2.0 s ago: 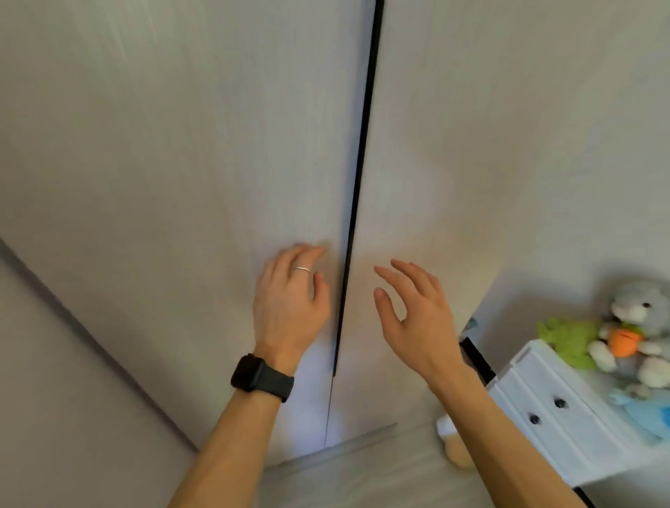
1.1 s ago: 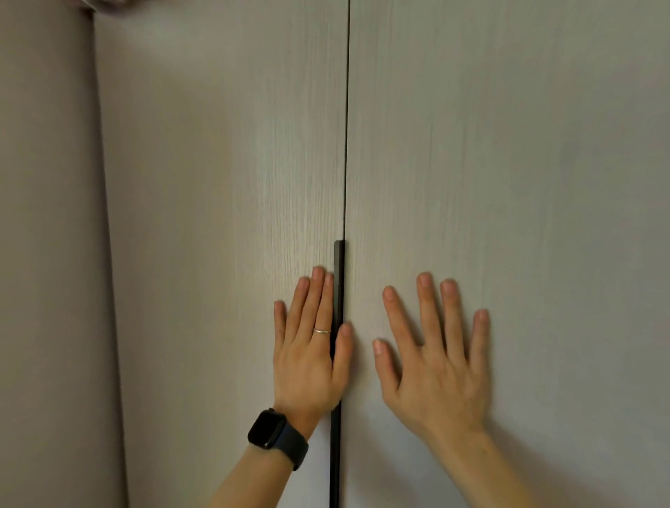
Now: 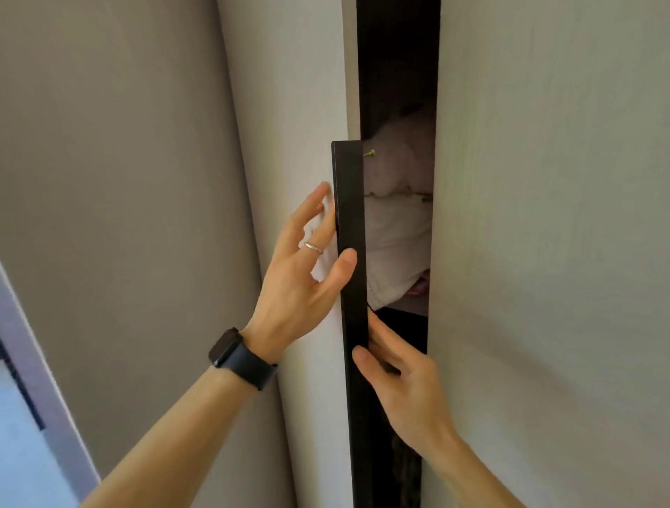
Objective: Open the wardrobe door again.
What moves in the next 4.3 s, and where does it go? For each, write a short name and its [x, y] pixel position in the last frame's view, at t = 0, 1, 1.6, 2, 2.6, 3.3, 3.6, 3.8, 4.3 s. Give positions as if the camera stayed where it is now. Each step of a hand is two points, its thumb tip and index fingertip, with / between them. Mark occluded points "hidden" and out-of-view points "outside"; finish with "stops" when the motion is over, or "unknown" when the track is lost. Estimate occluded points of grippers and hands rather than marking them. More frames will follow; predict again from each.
wardrobe door with long black handle: [298, 241] [185, 267] [179, 290] stops
plain wardrobe door without handle: [550, 251] [550, 251] [550, 251] [550, 251] [609, 219] [538, 349] outside outside outside
left hand: [350, 247]/[340, 196] [75, 300]/[20, 250] [151, 350]/[148, 313] [387, 352]/[393, 329] [449, 283]/[436, 255] [433, 375]/[450, 349] outside/[631, 500] outside unknown
right hand: [353, 352]/[359, 310] [86, 443]/[109, 357] [244, 426]/[234, 387] [455, 378]/[447, 352] [526, 305]/[553, 263] [540, 421]/[601, 383] outside unknown

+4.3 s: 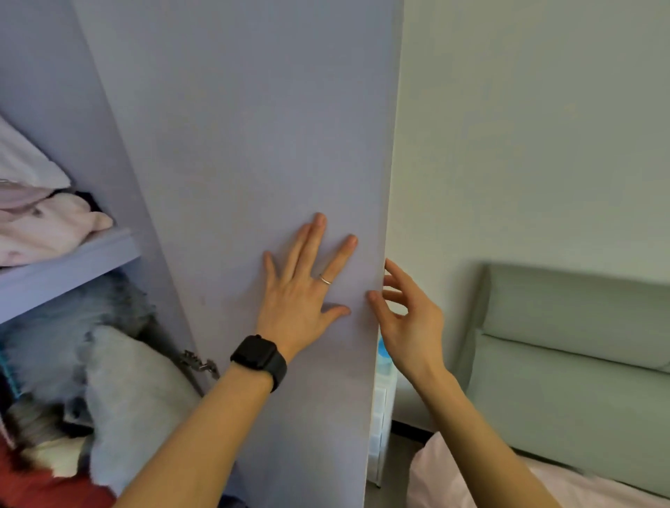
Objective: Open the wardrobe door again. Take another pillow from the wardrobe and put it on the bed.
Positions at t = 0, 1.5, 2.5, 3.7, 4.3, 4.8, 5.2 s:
plain wardrobe door without handle: [277, 230] [158, 60] stops
pink pillow with strawberry patch: [23, 159] [23, 159] outside outside outside outside outside
left hand: [347, 312]/[342, 236] outside unknown
right hand: [372, 292]/[378, 258] outside outside outside outside outside outside

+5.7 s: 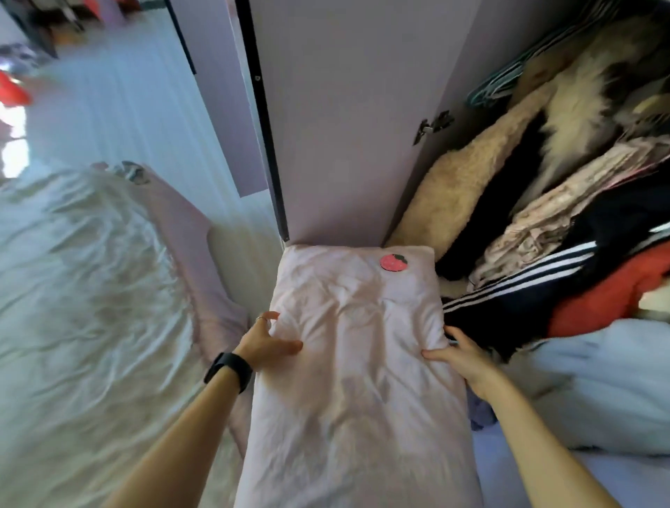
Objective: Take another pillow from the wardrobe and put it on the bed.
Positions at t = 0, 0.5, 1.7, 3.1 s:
pink pillow with strawberry patch: [358, 382] [217, 495] outside outside
left hand: [303, 344]/[282, 316] outside outside outside
right hand: [420, 354]/[435, 329] [234, 401]/[235, 363] outside outside

